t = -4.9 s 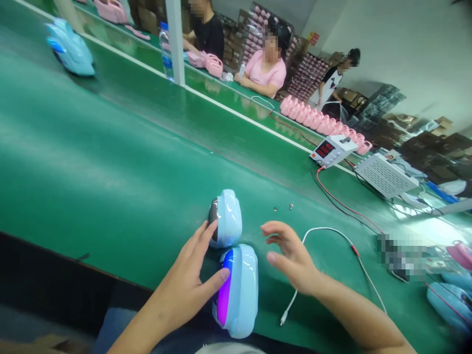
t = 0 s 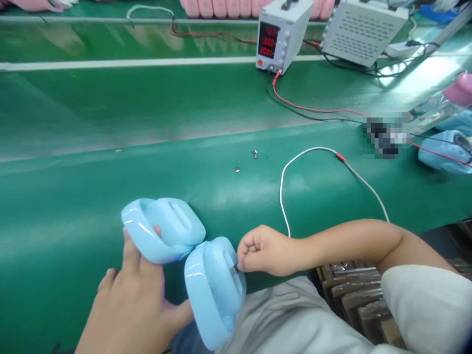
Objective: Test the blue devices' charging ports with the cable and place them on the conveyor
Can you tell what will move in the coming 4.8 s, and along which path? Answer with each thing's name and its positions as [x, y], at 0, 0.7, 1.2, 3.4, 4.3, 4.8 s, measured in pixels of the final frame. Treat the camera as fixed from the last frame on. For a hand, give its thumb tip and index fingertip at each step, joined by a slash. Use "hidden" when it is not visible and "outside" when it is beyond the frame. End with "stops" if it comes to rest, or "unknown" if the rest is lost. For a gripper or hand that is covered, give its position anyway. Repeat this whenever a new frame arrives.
light blue speaker with handle and light strip: [215, 290] [207, 298] [189, 241] [187, 77] stops
light blue speaker with handle: [163, 229] [169, 230] [171, 226] hidden [187, 205] hidden
left hand: [196, 278]/[162, 227] [190, 262]/[162, 229] [180, 251]/[167, 215] unknown
right hand: [239, 270]/[245, 267] [226, 325]/[219, 305] [212, 244]/[232, 215] [231, 250]/[226, 250] [228, 190]/[227, 187] [239, 167]/[234, 166]

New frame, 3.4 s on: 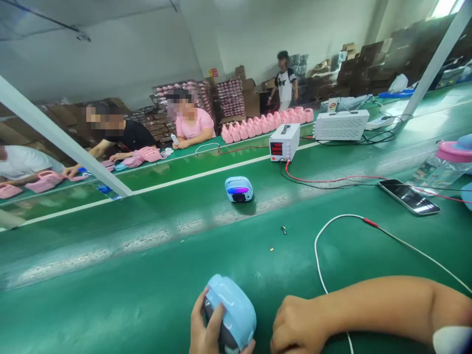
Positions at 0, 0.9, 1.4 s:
right hand: outside [270, 271]/[269, 268] [275, 243]/[271, 243]

